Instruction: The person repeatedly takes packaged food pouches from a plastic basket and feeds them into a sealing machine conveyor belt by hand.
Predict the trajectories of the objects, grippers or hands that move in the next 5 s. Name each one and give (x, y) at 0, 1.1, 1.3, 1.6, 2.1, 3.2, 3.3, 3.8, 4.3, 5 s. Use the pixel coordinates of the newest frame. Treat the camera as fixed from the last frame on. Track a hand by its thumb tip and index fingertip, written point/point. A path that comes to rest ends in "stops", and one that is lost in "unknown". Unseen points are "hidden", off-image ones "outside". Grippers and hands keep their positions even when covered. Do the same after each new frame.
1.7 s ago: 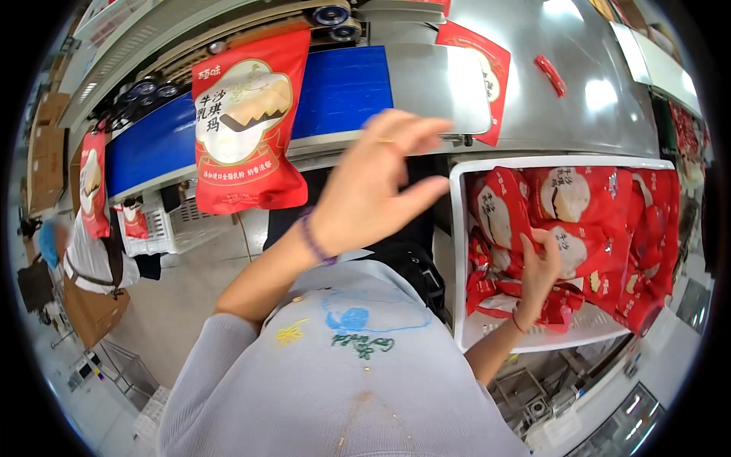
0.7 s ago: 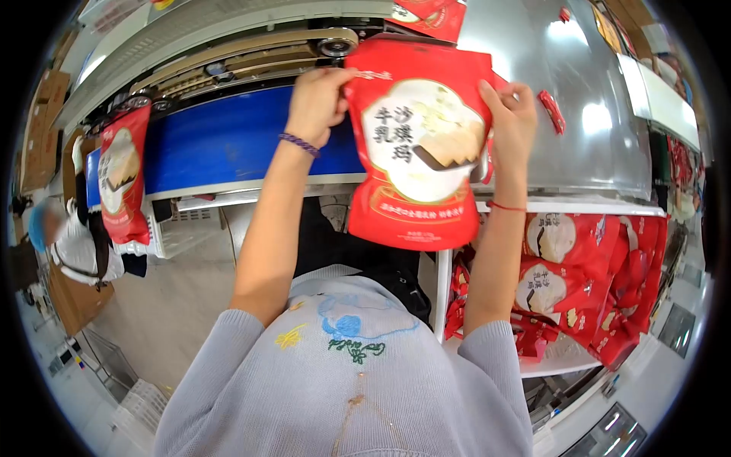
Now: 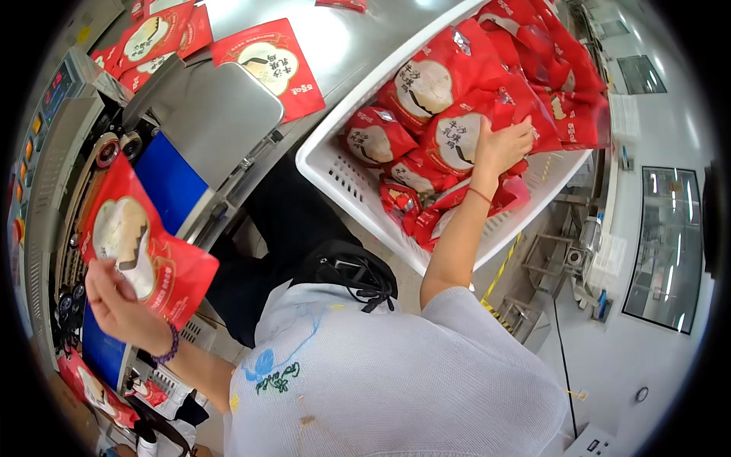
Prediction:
red snack pouch: (142, 244) (94, 300) (94, 300) (94, 300) (94, 300) hidden hidden hidden hidden hidden
red snack pouch: (474, 134) (242, 117) (236, 132) (208, 168) (163, 221) (105, 327) (105, 327) (105, 327) (105, 327) hidden
red snack pouch: (434, 82) (434, 82) (434, 82) (434, 82) (440, 80) (251, 114) (241, 118) (197, 164) (174, 209) (174, 209)
red snack pouch: hidden hidden hidden hidden hidden (417, 69) (417, 69) (417, 69) (455, 71) (285, 131)
left hand: (93, 262)/(106, 255) (177, 113)/(190, 124) (169, 129)/(174, 134) (136, 170)/(147, 174) (150, 211)/(169, 213) (186, 116)/(194, 120) (176, 120)/(182, 123) (128, 206)/(131, 204) (186, 176)/(199, 176) (246, 130)/(240, 135)
right hand: (484, 117)/(514, 113) (267, 41)/(279, 42) (249, 47)/(258, 44) (202, 82)/(214, 76) (466, 79)/(491, 89) (274, 39)/(294, 36) (259, 40)/(280, 34) (210, 86)/(222, 77) (473, 77)/(485, 79) (347, 94)/(353, 64)

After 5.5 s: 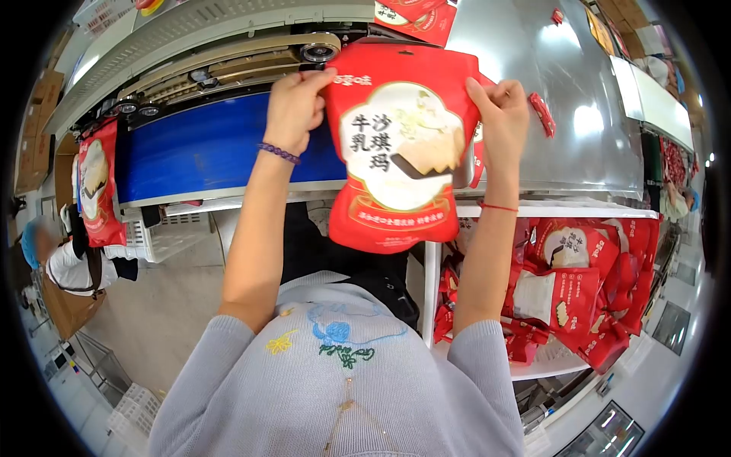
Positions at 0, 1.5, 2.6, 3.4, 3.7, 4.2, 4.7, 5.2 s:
red snack pouch: (400, 146) (167, 220) (167, 220) hidden hidden hidden hidden hidden
red snack pouch: (548, 298) (498, 256) (426, 151) (296, 155) (176, 194) stops
red snack pouch: hidden hidden hidden (530, 248) (547, 270) (473, 261) (460, 175) (398, 142)
left hand: (332, 69)/(331, 77) (470, 262)/(479, 235) (362, 80)/(363, 96) (192, 115)/(207, 113) (409, 217)/(421, 205) (434, 235)/(432, 213) (410, 99)/(405, 106) (311, 89)/(311, 83)
right hand: (471, 77)/(493, 90) (564, 276)/(596, 280) (486, 101)/(504, 113) (491, 253)/(520, 236) (553, 290)/(559, 283) (514, 244)/(523, 228) (507, 127)/(517, 130) (463, 108)/(470, 108)

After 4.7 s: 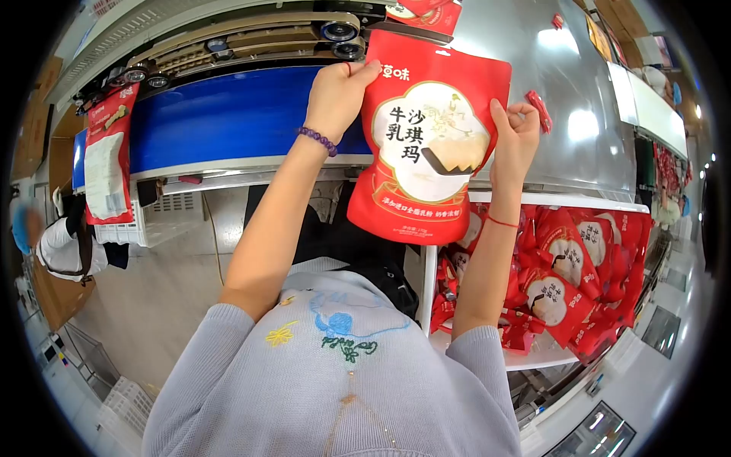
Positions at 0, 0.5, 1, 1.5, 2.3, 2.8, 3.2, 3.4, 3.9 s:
red snack pouch: (425, 139) (367, 116) (206, 137) (206, 137) (206, 137) (206, 137) hidden hidden hidden
red snack pouch: (503, 337) (503, 337) (499, 327) (528, 310) (489, 149) (413, 135) (432, 168) (417, 174) (417, 174)
left hand: (378, 65)/(375, 75) (275, 62)/(278, 57) (447, 180)/(448, 179) (464, 269)/(493, 204) (432, 86)/(431, 98) (345, 75)/(334, 86) (415, 135)/(409, 147) (460, 170)/(452, 181) (482, 232)/(488, 226)
right hand: (494, 99)/(506, 104) (442, 78)/(451, 79) (521, 341)/(538, 336) (527, 325)/(551, 278) (521, 116)/(524, 120) (451, 80)/(460, 88) (512, 184)/(519, 175) (515, 283)/(522, 270) (542, 297)/(542, 293)

